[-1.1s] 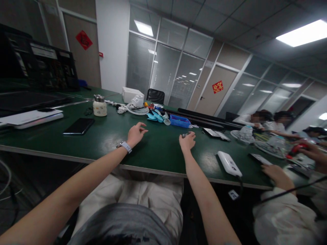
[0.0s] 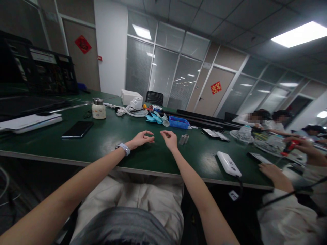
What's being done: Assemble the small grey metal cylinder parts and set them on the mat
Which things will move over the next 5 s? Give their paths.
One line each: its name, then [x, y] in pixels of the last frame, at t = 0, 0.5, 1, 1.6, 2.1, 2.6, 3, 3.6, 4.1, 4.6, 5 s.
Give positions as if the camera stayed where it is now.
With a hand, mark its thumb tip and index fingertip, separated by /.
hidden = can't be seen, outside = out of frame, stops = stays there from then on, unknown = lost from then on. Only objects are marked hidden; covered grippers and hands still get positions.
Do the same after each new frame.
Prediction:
grey metal cylinder: [186, 140] hidden hidden hidden hidden [184, 136] [168, 137] [153, 138] [155, 137] stops
small metal screw: [164, 133] hidden hidden hidden hidden hidden hidden hidden [146, 133] [144, 131] hidden
left hand: [154, 138]/[153, 135] [155, 137]/[152, 136] [154, 138]/[152, 136] [154, 139]/[152, 136] [153, 133]/[150, 132] [151, 133]/[147, 132] [153, 134]/[151, 130] [152, 133]/[153, 134] [145, 132]/[142, 133] stops
right hand: [163, 132]/[162, 132] [185, 134]/[185, 135] [183, 135]/[184, 136] [178, 136]/[182, 131] [183, 132]/[189, 128] [182, 136]/[185, 137] [165, 138]/[169, 137] [148, 139]/[153, 136] [149, 139]/[154, 137] [150, 137]/[154, 137] [156, 134]/[157, 137]

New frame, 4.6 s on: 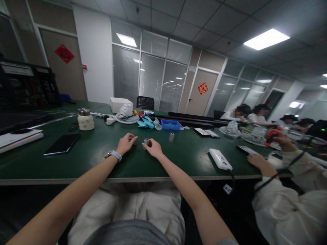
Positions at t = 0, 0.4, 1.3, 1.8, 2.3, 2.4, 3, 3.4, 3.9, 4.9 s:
grey metal cylinder: [148, 142] [150, 143] [172, 136] stops
white smartphone with charging cable: [18, 136] [18, 136] [18, 136] [18, 136] [18, 136] [18, 136] [18, 136] [18, 136] [18, 136] [10, 136]
small metal screw: [136, 137] hidden hidden hidden [145, 142] [147, 139] [178, 136] [178, 137] [177, 137] hidden
left hand: [137, 138]/[135, 138] [136, 137]/[134, 138] [139, 145]/[137, 140] [145, 145]/[141, 141] [144, 142]/[143, 139] [144, 140]/[142, 138] [144, 140]/[141, 139] [144, 140]/[141, 140] [144, 140]/[141, 141] [35, 142]/[4, 133]
right hand: [143, 144]/[146, 143] [148, 140]/[150, 143] [170, 136]/[175, 133] [141, 151]/[140, 145] [145, 144]/[143, 143] [150, 139]/[149, 138] [179, 137]/[178, 136] [179, 137]/[178, 136] [178, 136]/[178, 136] [175, 136]/[178, 134]

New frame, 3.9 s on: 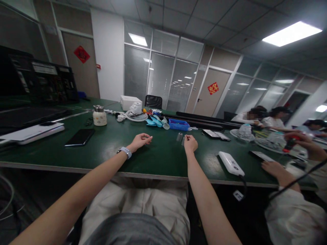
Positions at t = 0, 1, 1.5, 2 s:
white smartphone with charging cable: [33, 130] [42, 127] [49, 126] hidden
left hand: [153, 138]/[150, 138] [59, 134]/[36, 124] [66, 128]/[48, 126] unknown

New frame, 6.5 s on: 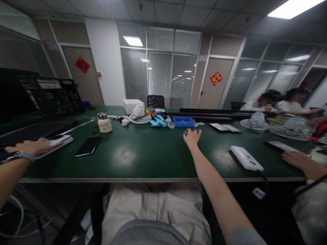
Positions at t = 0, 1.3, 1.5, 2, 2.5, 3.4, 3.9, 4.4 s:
grey metal cylinder: [186, 133] [161, 139] [161, 140] [184, 134] [186, 136] stops
grey metal cylinder: hidden [191, 139] [191, 139] [191, 139] [191, 139] [190, 135] [189, 133] [185, 136]
white smartphone with charging cable: [54, 142] [43, 146] stops
left hand: [66, 138]/[50, 137] [152, 138]/[150, 131] [149, 142]/[148, 135] [148, 137]/[146, 135] [139, 133]/[139, 133] [141, 134]/[141, 135] [142, 134]/[141, 136] [145, 136]/[143, 135]
right hand: [185, 134]/[188, 131] [158, 141]/[161, 134] [158, 142]/[160, 136] [183, 135]/[185, 132] [145, 141]/[149, 140] [188, 129]/[188, 129] [186, 132]/[190, 130] [180, 140]/[184, 137]

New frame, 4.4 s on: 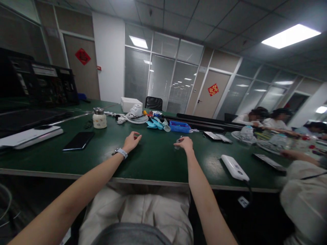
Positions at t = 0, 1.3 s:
grey metal cylinder: [180, 140] [157, 142]
right hand: [175, 144]/[179, 141] [152, 147]/[155, 138]

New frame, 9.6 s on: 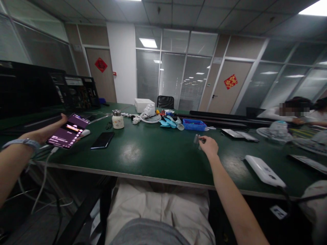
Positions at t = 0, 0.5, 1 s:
white smartphone with charging cable: hidden [64, 129] [77, 132]

